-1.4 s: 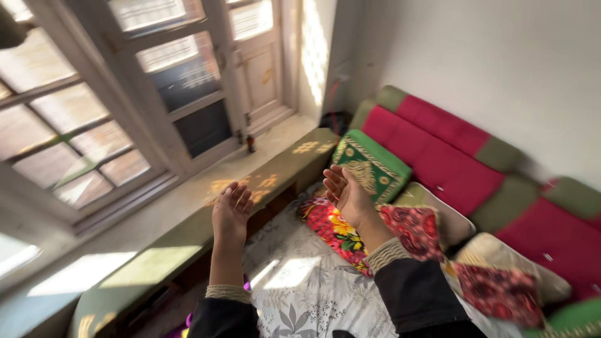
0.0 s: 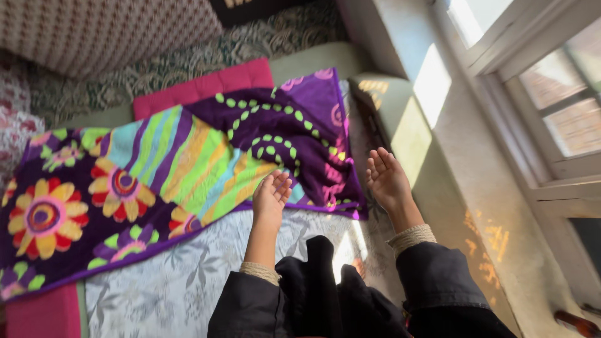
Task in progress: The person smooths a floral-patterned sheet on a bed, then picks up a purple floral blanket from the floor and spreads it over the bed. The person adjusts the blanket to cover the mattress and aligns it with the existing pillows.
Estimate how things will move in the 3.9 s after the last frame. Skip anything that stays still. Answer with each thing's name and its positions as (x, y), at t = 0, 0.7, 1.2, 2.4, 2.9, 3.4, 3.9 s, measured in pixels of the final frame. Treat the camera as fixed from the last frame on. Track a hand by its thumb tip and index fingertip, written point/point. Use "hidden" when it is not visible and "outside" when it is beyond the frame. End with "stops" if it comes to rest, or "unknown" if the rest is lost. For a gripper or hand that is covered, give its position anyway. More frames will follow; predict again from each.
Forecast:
purple floral blanket: (188, 169) (188, 169) (261, 154) (217, 164) (232, 172) (240, 179) (257, 179)
left hand: (270, 177)/(279, 173) (266, 185)/(269, 185) (257, 172)/(253, 176) (229, 189)/(234, 187) (247, 204)/(255, 202) (266, 224)/(271, 224) (276, 215)/(283, 216)
right hand: (390, 155)/(380, 150) (343, 179)/(341, 180) (347, 186)/(347, 187) (373, 148)/(364, 146) (411, 153)/(403, 146) (410, 197)/(403, 193) (435, 189)/(430, 182)

